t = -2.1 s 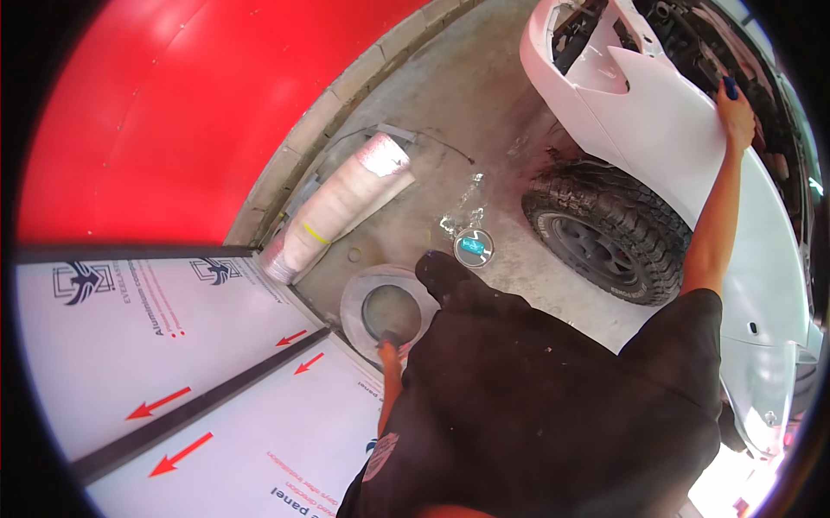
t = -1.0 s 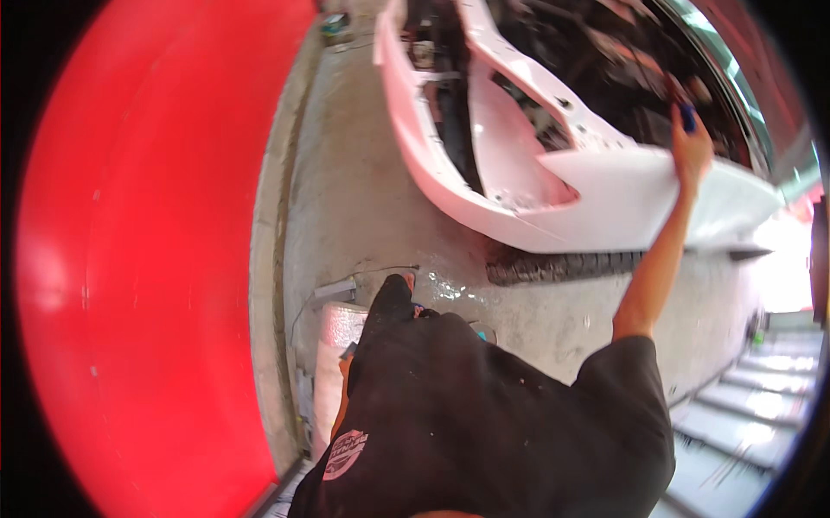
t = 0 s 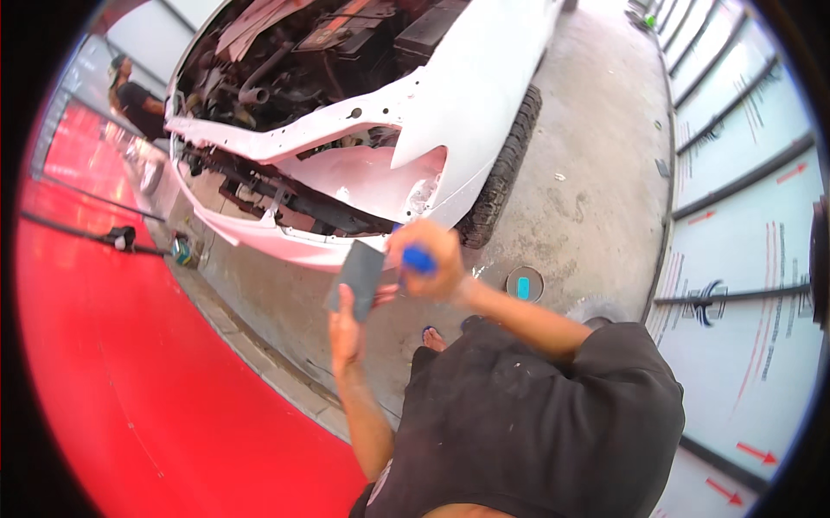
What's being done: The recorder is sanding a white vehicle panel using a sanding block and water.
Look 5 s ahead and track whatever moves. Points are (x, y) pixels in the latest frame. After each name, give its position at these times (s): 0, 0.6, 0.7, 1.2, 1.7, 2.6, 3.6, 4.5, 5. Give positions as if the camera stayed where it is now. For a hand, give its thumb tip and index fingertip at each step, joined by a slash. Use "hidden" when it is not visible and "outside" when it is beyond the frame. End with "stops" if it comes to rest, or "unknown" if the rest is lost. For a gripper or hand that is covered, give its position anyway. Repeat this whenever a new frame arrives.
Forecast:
grey sanding block: (357, 278) (491, 303) (510, 308) (547, 318) (473, 346) (517, 245) (422, 121) (432, 49) (417, 108)
blue cloth: (416, 258) (467, 322) (484, 321) (489, 297) (516, 294) (503, 258) (391, 61) (360, 84) (350, 91)
left hand: (339, 287)/(362, 271) (464, 312)/(483, 321) (482, 317)/(496, 328) (496, 302)/(494, 295) (512, 300)/(516, 290) (515, 256)/(511, 243) (392, 64)/(384, 62) (357, 84)/(350, 76) (351, 90)/(343, 82)
right hand: (398, 253)/(397, 242) (480, 303)/(480, 298) (497, 303)/(488, 301) (554, 318)/(543, 314) (472, 350)/(473, 341) (528, 252)/(512, 249) (407, 121)/(441, 89) (414, 78)/(433, 44) (409, 114)/(433, 79)

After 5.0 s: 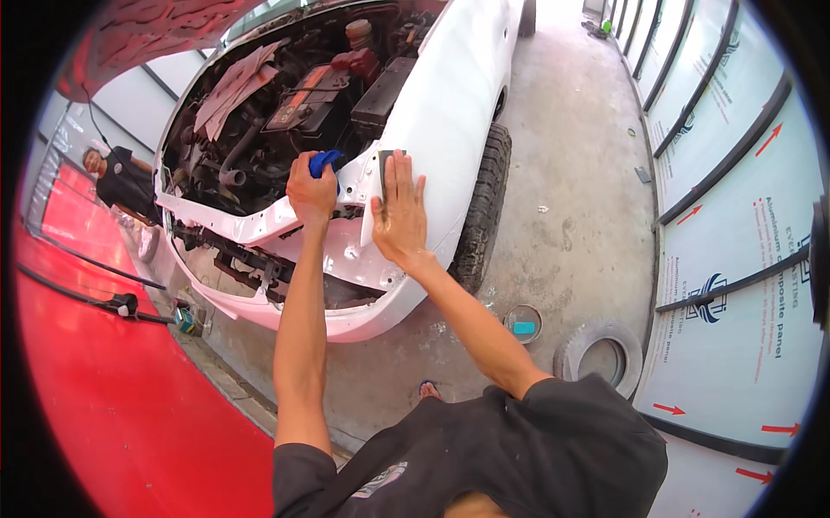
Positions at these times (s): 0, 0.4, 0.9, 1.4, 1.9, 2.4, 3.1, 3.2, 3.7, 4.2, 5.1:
grey sanding block: (388, 175) (383, 175) (395, 126) (372, 166) (393, 128) (391, 153) (392, 150) (393, 133) (358, 172) (416, 100) (402, 163)
blue cloth: (324, 162) (322, 161) (328, 157) (319, 162) (328, 161) (337, 158) (393, 96) (379, 89) (305, 170) (317, 164) (312, 174)
left hand: (325, 161)/(317, 154) (324, 160)/(316, 152) (330, 158)/(322, 149) (321, 160)/(313, 153) (332, 162)/(323, 153) (365, 158)/(343, 152) (401, 88)/(390, 99) (389, 82)/(378, 94) (316, 157)/(309, 161) stops
right hand: (380, 182)/(399, 143) (376, 181)/(391, 140) (380, 158)/(396, 117) (372, 176)/(383, 136) (384, 150)/(397, 112) (387, 162)/(396, 124) (371, 157)/(382, 124) (377, 153)/(394, 118) (359, 182)/(371, 142) (396, 133)/(415, 95) (389, 166)/(406, 130)

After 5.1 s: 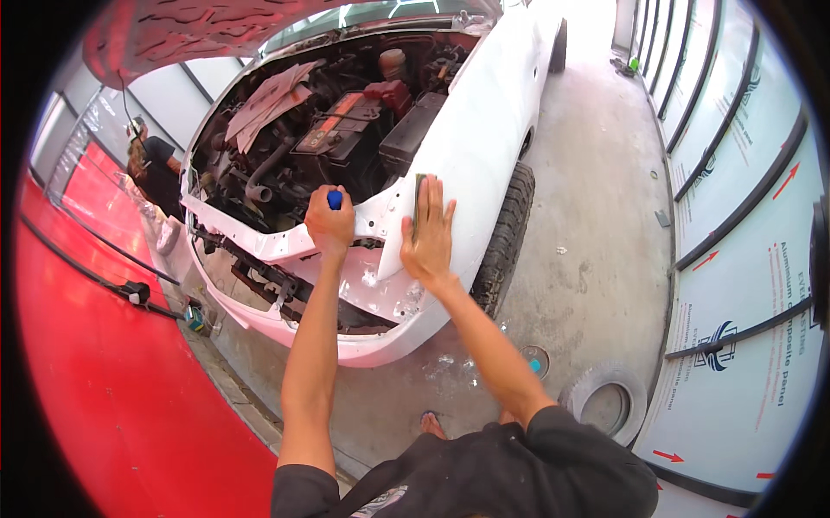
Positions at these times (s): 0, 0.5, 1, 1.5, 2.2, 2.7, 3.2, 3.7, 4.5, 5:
grey sanding block: (423, 198) (430, 140) (398, 197) (445, 140) (438, 154) (443, 180) (434, 222) (439, 148) (450, 141) (427, 235)
right hand: (410, 200)/(428, 166) (414, 162)/(430, 128) (392, 206)/(407, 167) (425, 164)/(443, 129) (419, 170)/(449, 135) (419, 206)/(444, 172) (421, 232)/(442, 200) (422, 161)/(448, 128) (429, 152)/(459, 122) (416, 237)/(442, 204)

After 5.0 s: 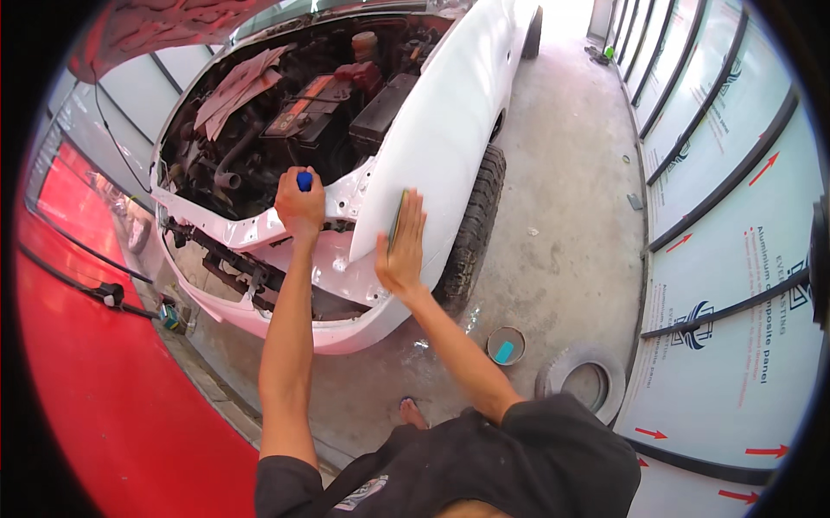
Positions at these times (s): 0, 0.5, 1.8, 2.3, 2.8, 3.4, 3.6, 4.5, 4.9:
grey sanding block: (398, 219) (413, 197) (434, 177) (412, 205) (440, 124) (420, 154) (426, 143) (409, 161) (408, 139)
right hand: (387, 220)/(413, 186) (398, 209)/(422, 174) (415, 188)/(441, 159) (401, 208)/(426, 176) (419, 146)/(445, 117) (403, 168)/(428, 135) (408, 154)/(434, 123) (393, 170)/(420, 137) (392, 152)/(419, 121)

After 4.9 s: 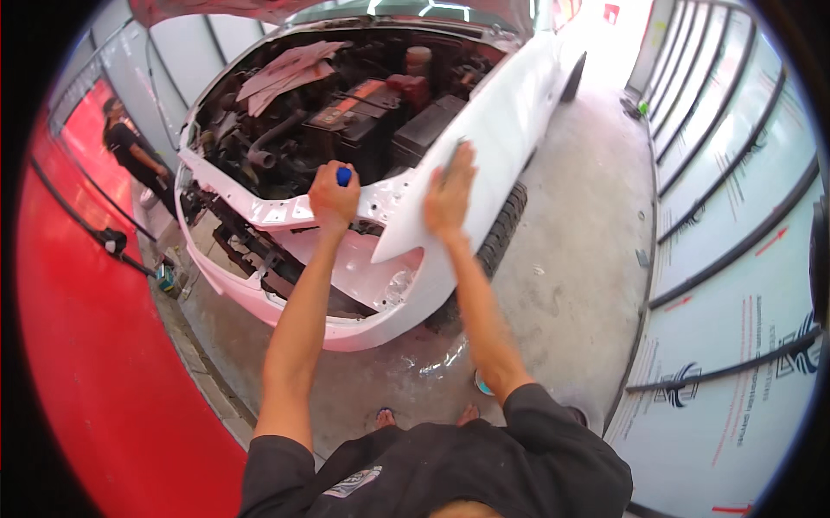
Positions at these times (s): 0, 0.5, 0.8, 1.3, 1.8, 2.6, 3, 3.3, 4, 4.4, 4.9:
grey sanding block: (454, 161) (471, 150) (482, 144) (444, 199) (477, 145) (447, 204) (467, 216) (501, 180) (511, 172) (515, 178) (487, 230)
blue cloth: (344, 176) (362, 171) (366, 170) (363, 176) (353, 171) (329, 176) (349, 178) stops
left hand: (353, 167)/(346, 168) (369, 167)/(360, 167) (372, 166)/(363, 166) (370, 171)/(360, 171) (361, 163)/(355, 162) (343, 166)/(337, 167) (357, 170)/(349, 172) (362, 166)/(355, 168) (363, 167)/(355, 169) (360, 167)/(353, 170) (358, 172)/(353, 169)

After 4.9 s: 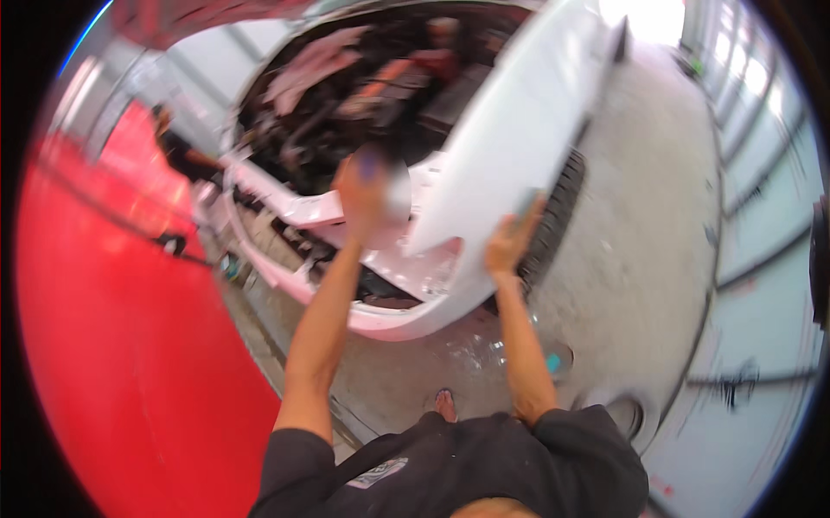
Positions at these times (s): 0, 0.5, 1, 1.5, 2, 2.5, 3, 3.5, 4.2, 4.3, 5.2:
grey sanding block: (527, 207) (538, 186) (533, 196) (521, 215) (496, 243) (533, 181) (495, 227) (507, 204) (490, 206) (498, 189) (483, 225)
blue cloth: (368, 164) (347, 169) (341, 171) (342, 170) (335, 170) (343, 165) (340, 173) (341, 173) (345, 172) (345, 173) hidden
left hand: (377, 162)/(371, 159) (358, 158)/(352, 158) (352, 157)/(345, 158) (352, 158)/(346, 159) (348, 153)/(341, 154) (355, 152)/(348, 154) (350, 161)/(344, 163) (350, 159)/(345, 161) stops
right hand: (509, 212)/(539, 195) (519, 187)/(551, 172) (515, 199)/(540, 190) (514, 206)/(534, 202) (489, 237)/(511, 230) (507, 192)/(542, 185) (476, 229)/(513, 211) (484, 208)/(525, 185) (473, 206)/(514, 180) (482, 190)/(521, 166) (473, 216)/(508, 191)

